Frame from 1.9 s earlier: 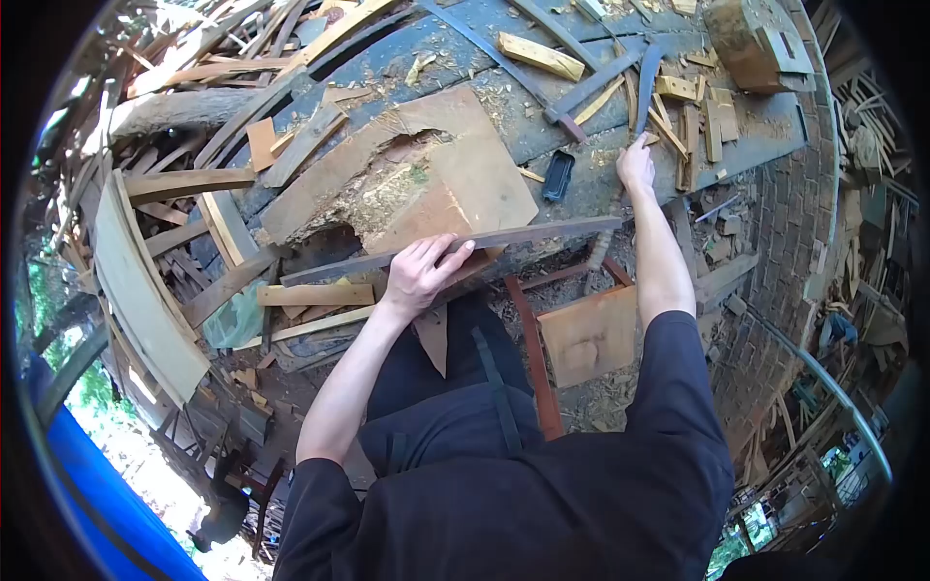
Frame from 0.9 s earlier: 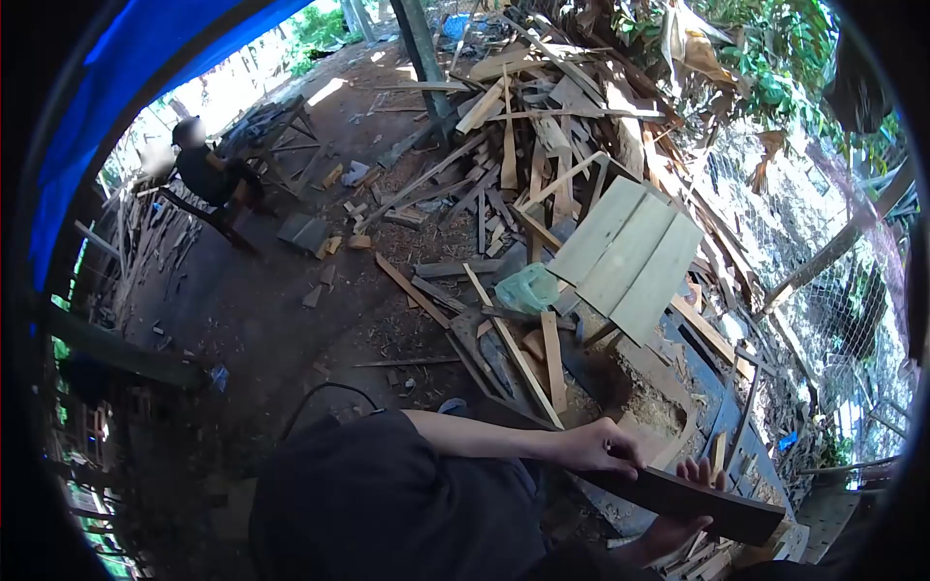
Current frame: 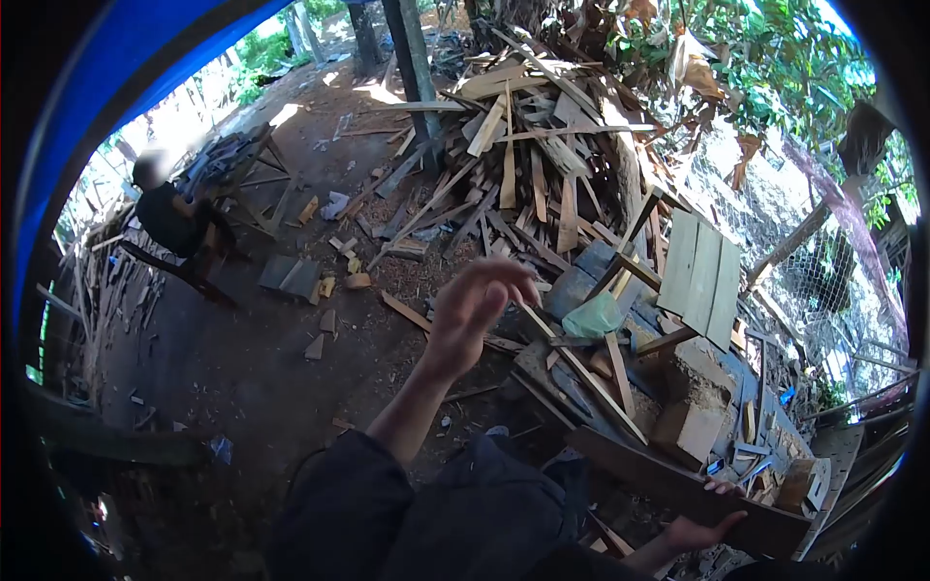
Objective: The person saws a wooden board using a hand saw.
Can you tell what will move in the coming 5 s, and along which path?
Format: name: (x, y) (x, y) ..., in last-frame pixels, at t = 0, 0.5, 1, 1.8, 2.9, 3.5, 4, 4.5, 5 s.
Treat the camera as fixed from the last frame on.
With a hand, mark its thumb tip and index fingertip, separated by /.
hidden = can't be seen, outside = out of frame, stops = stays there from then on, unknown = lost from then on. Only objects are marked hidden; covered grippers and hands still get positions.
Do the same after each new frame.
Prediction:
dark wooden board: (683, 491) (676, 515) (674, 522) (697, 427) (721, 389) (680, 447) (567, 565) (417, 573) (384, 567)
left hand: (503, 290)/(530, 269) (435, 544)/(469, 530) (432, 570)/(480, 557) (631, 335)/(616, 332) (665, 253)/(658, 252) (602, 377)/(589, 378) (501, 435)/(498, 432) (387, 395)/(382, 396) (366, 376)/(365, 378)
right hand: (744, 512)/(738, 485) (735, 534)/(731, 510) (731, 541)/(726, 516) (764, 439)/(750, 415) (770, 396)/(756, 373) (714, 468)/(708, 434) (578, 579)/(592, 550) outside/(450, 577) (386, 573)/(409, 557)

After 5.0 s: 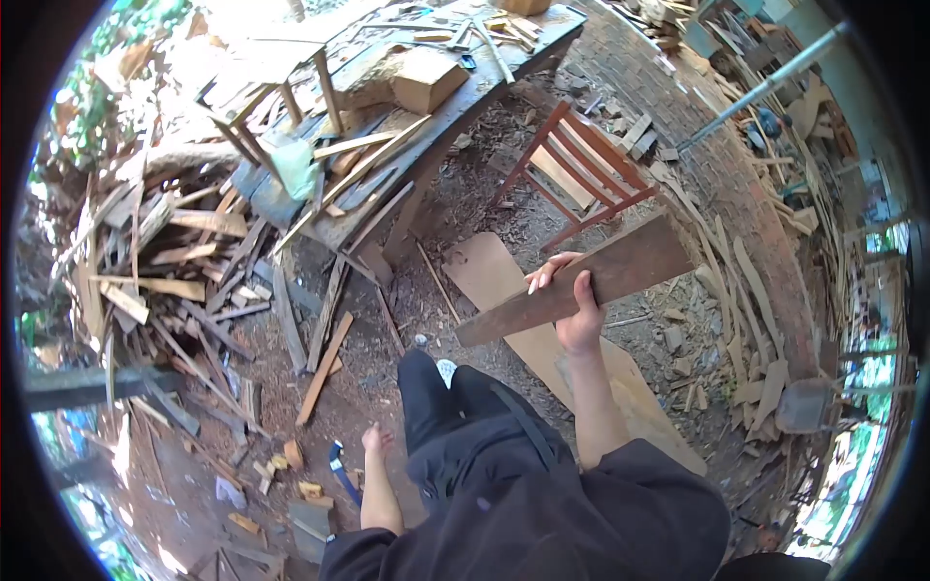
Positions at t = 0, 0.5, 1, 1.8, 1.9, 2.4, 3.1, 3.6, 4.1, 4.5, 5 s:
dark wooden board: (578, 285) (515, 319) (504, 353) (507, 360) (510, 354) (594, 334) (665, 215) (536, 43) (483, 5) outside (443, 35)
hand saw with black and white handle: (346, 479) hidden hidden hidden hidden hidden (281, 94) outside outside outside outside
left hand: (376, 417)/(379, 420) (348, 417)/(353, 423) (352, 401)/(354, 408) (329, 394)/(328, 403) (324, 395)/(323, 404) (285, 402)/(284, 412) (378, 227)/(275, 222) (481, 84)/(496, 28) (449, 35)/(455, 9) (465, 37)/(461, 45) (445, 27)/(429, 42)
right hand: (585, 275)/(553, 260) (563, 323)/(542, 305) (541, 367)/(525, 348) (547, 372)/(530, 354) (548, 365)/(531, 348) (626, 335)/(605, 308) (712, 190)/(657, 179) (558, 34)/(510, 49) outside/(461, 6) outside (512, 20)/(513, 20)

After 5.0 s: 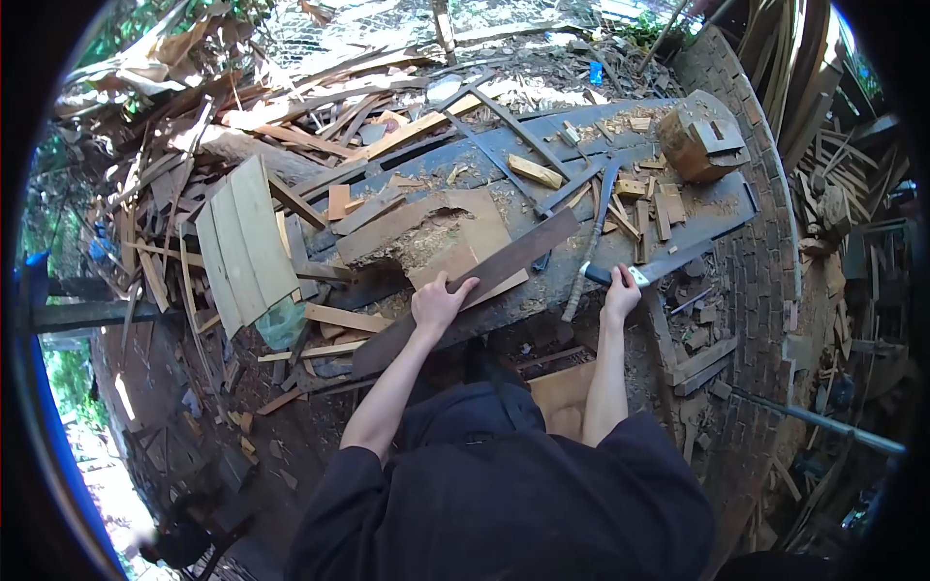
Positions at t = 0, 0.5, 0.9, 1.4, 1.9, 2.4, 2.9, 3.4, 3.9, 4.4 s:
dark wooden board: (468, 288) (451, 270) (443, 273) (449, 271) (464, 263) (465, 253) (469, 259) (492, 258) (490, 256) (564, 291)
hand saw with black and white handle: (661, 267) (619, 270) (557, 268) (579, 254) (557, 258) (505, 250) (497, 263) (491, 267) (598, 333) (692, 525)
left hand: (476, 280)/(446, 286) (458, 276)/(439, 273) (452, 277)/(434, 273) (457, 276)/(440, 271) (476, 264)/(456, 259) (477, 248)/(464, 236) (489, 269)/(472, 245) (489, 271)/(478, 242) (486, 267)/(478, 239) (542, 331)/(529, 306)
right hand: (614, 267)/(619, 263) (608, 333)/(613, 333) (559, 327)/(558, 336) (579, 333)/(574, 339) (562, 329)/(559, 336) (521, 314)/(526, 306) (507, 319)/(512, 313) (502, 316)/(501, 312) (584, 416)/(581, 393) (650, 562)/(654, 538)

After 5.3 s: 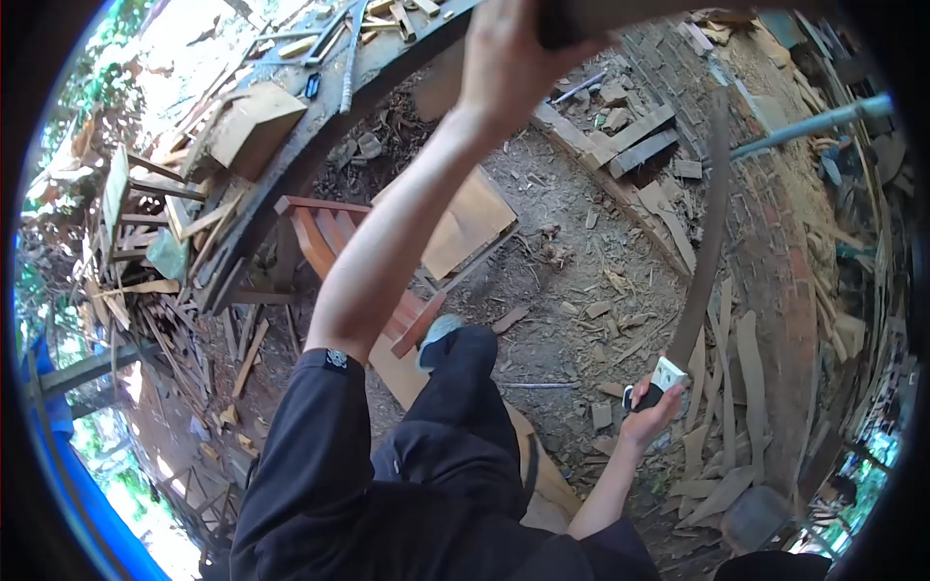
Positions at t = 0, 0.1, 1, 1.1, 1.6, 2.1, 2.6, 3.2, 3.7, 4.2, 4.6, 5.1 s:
dark wooden board: (574, 20) (594, 77) (482, 197) (487, 196) stops
hand saw with black and white handle: (703, 276) (692, 228) (520, 161) (513, 161) (499, 173) stops
left hand: (597, 45)/outside (571, 109)/(545, 62) (491, 189)/(473, 171) (496, 188)/(478, 169) (502, 176)/(483, 170) (497, 177)/(482, 170) (496, 177)/(481, 169) (497, 232)/(484, 236) (501, 277)/(501, 293) (460, 170)/(453, 169) (475, 174)/(472, 172) (476, 175)/(474, 175)
right hand: (681, 383)/(661, 353) (662, 324)/(652, 307) (530, 210)/(537, 211) (526, 209)/(532, 211) (524, 204)/(527, 212) (528, 208)/(528, 217) (528, 208)/(526, 215) (526, 213)/(524, 218) (529, 207)/(523, 214) stops

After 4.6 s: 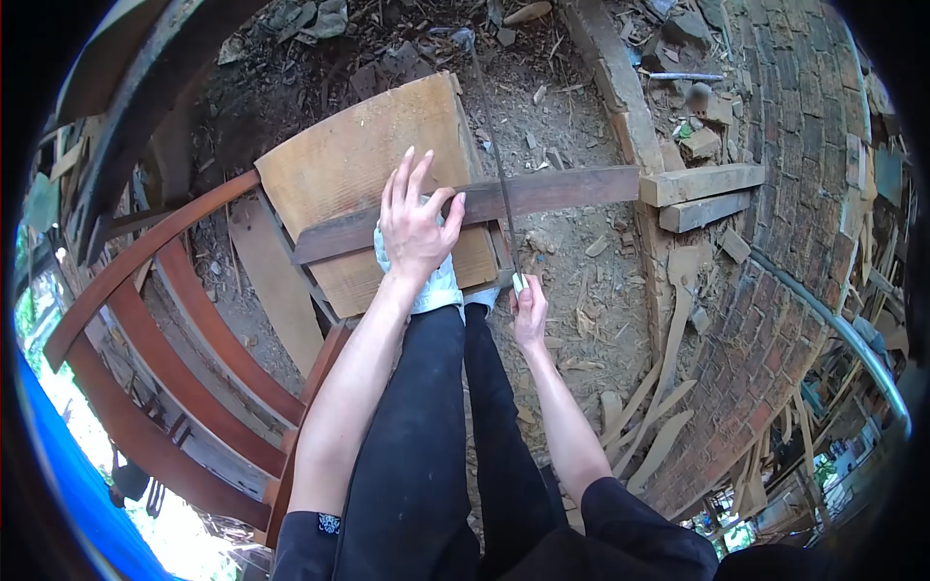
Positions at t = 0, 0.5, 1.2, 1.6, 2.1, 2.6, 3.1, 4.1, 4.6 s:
hand saw with black and white handle: (503, 186) (499, 182) (495, 203) (493, 208) (496, 204) (493, 197) (496, 192) stops
right hand: (526, 287)/(514, 280) (525, 286)/(514, 282) (523, 306)/(518, 301) (518, 305)/(519, 298) (522, 306)/(520, 301) (516, 296)/(517, 291) (522, 303)/(514, 297) stops

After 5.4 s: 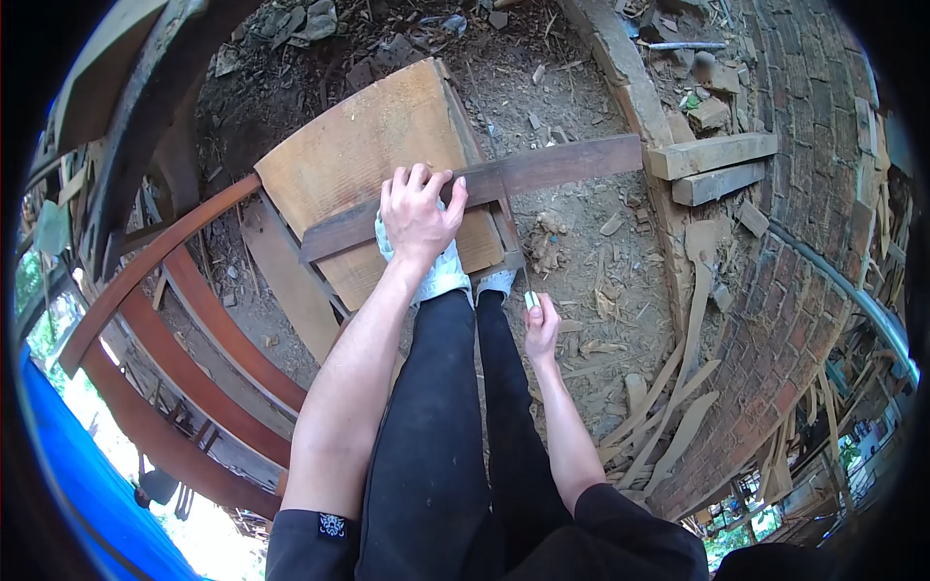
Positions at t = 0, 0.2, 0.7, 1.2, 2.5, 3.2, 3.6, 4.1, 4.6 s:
hand saw with black and white handle: (504, 196) (499, 173) (497, 162) (503, 174) (491, 153) (497, 167) (504, 188) (493, 161) (493, 149)
right hand: (534, 304)/(527, 298) (528, 287)/(523, 285) (526, 275)/(520, 276) (531, 286)/(521, 291) (525, 263)/(519, 268) (526, 281)/(522, 290) (527, 292)/(515, 296) (522, 272)/(518, 280) (518, 255)/(513, 263)

